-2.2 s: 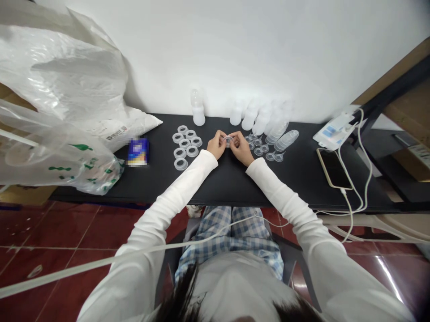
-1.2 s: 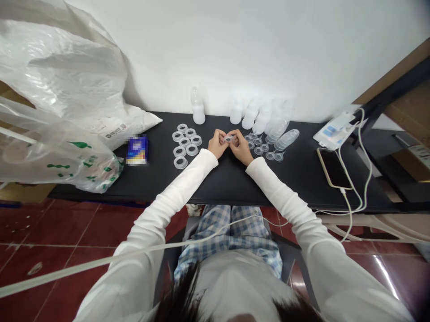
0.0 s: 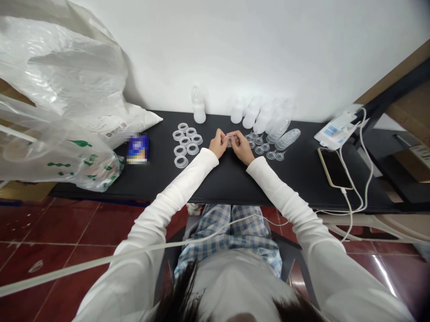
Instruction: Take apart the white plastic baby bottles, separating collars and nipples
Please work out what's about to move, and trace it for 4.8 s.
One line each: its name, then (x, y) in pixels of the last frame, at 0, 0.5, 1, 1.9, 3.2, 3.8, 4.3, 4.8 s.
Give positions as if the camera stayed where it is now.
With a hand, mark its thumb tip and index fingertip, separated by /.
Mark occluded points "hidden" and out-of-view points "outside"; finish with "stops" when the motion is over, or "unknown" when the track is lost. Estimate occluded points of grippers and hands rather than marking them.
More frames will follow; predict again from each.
translucent collar with nipple: (229, 140) (229, 138) (228, 134) (261, 131) (239, 136) (238, 135) stops
white plastic baby bottle body: (237, 113) (237, 113) (237, 113) (237, 112) (218, 130) (221, 135) stops
left hand: (231, 138)/(224, 139) (231, 140)/(225, 137) (230, 136)/(223, 133) (240, 119)/(232, 112) (212, 127)/(207, 123) (215, 123)/(213, 134) unknown
right hand: (228, 136)/(227, 137) (228, 136)/(228, 134) (229, 137)/(233, 128) (255, 124)/(257, 130) (235, 139)/(235, 133) (241, 137)/(238, 144) (240, 137)/(236, 138) (240, 137)/(236, 135)

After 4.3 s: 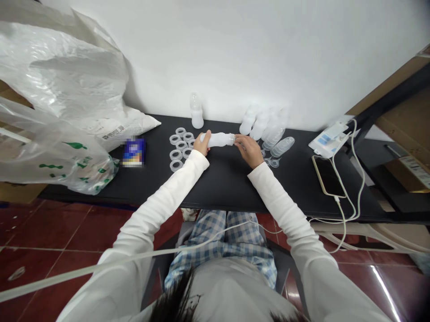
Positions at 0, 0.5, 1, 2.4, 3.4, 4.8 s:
right hand: (236, 143)/(233, 144) (236, 143)/(232, 141) (236, 141)/(237, 147) (233, 145)/(232, 138) (232, 147)/(233, 142) (276, 135)/(282, 126)

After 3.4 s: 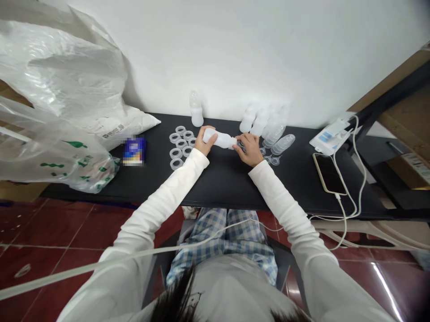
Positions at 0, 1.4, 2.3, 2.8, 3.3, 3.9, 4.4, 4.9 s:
translucent collar with nipple: (234, 143) (230, 136) (229, 134) (233, 145) (237, 146) (238, 141) (240, 143) (236, 129)
clear bottle cap: hidden (283, 130) (258, 133) (243, 146) (244, 146) (246, 140) (247, 143) (240, 127)
left hand: (217, 132)/(213, 130) (210, 129)/(207, 126) (207, 127)/(205, 126) (212, 130)/(212, 136) (221, 138)/(216, 137) (220, 135)/(219, 135) (228, 147)/(221, 134) (227, 144)/(220, 135)
right hand: (232, 145)/(233, 140) (277, 133)/(282, 124) (256, 131)/(255, 126) (236, 142)/(240, 142) (246, 137)/(244, 141) (244, 135)/(243, 137) (248, 132)/(250, 143) (256, 129)/(257, 126)

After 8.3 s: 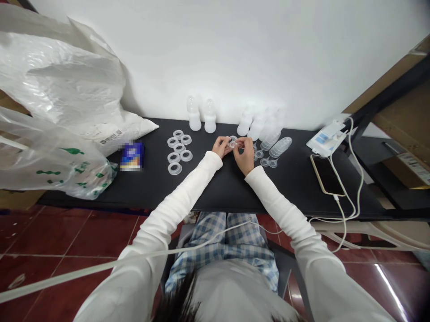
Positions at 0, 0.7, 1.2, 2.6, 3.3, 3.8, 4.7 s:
left hand: (229, 135)/(227, 140) (239, 140)/(234, 140) (239, 141)/(234, 142) (238, 148)/(231, 144) stops

